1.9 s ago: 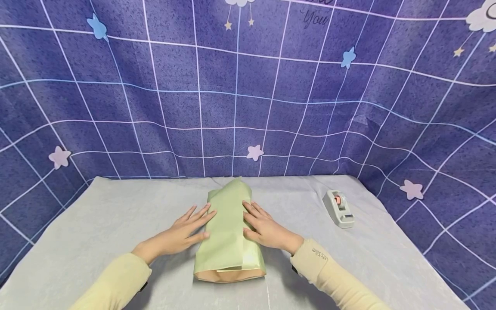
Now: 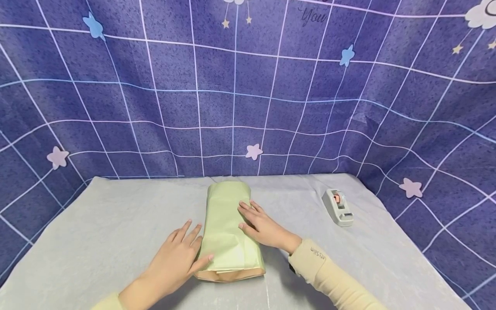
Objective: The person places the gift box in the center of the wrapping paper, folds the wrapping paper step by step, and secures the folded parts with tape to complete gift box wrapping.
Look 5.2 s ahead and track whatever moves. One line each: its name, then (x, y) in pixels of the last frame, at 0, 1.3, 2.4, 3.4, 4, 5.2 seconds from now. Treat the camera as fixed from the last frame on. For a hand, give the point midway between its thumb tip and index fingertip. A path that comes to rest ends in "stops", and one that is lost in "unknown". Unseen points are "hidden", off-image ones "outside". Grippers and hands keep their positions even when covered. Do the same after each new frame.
left hand: (201, 247) (187, 259) (207, 224) (215, 209) (216, 212) (218, 216)

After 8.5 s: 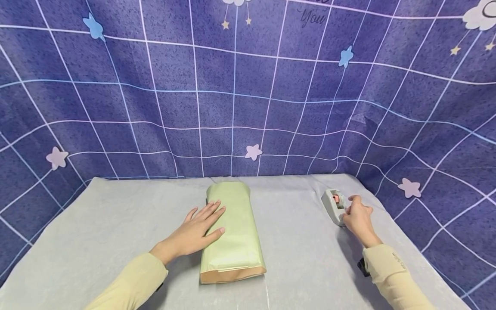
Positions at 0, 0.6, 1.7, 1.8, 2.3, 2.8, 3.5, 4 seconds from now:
right hand: (344, 206) (344, 208) (343, 205) (343, 205) (344, 207) (345, 208) (346, 216) (347, 217)

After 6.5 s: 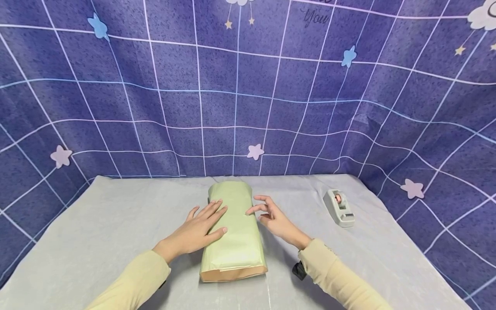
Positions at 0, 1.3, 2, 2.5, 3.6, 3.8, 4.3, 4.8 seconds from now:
right hand: (251, 208) (247, 201) (242, 201) (238, 222) (238, 229) stops

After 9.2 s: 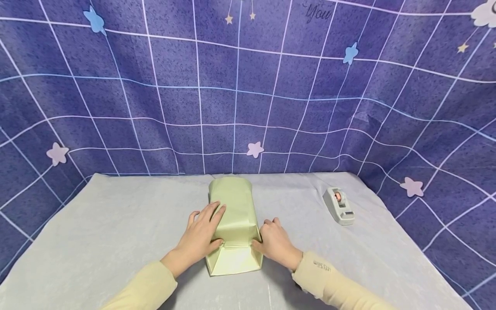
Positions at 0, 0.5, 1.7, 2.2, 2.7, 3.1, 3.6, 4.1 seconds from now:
right hand: (255, 244) (255, 244) (257, 219) (250, 223) (246, 226) stops

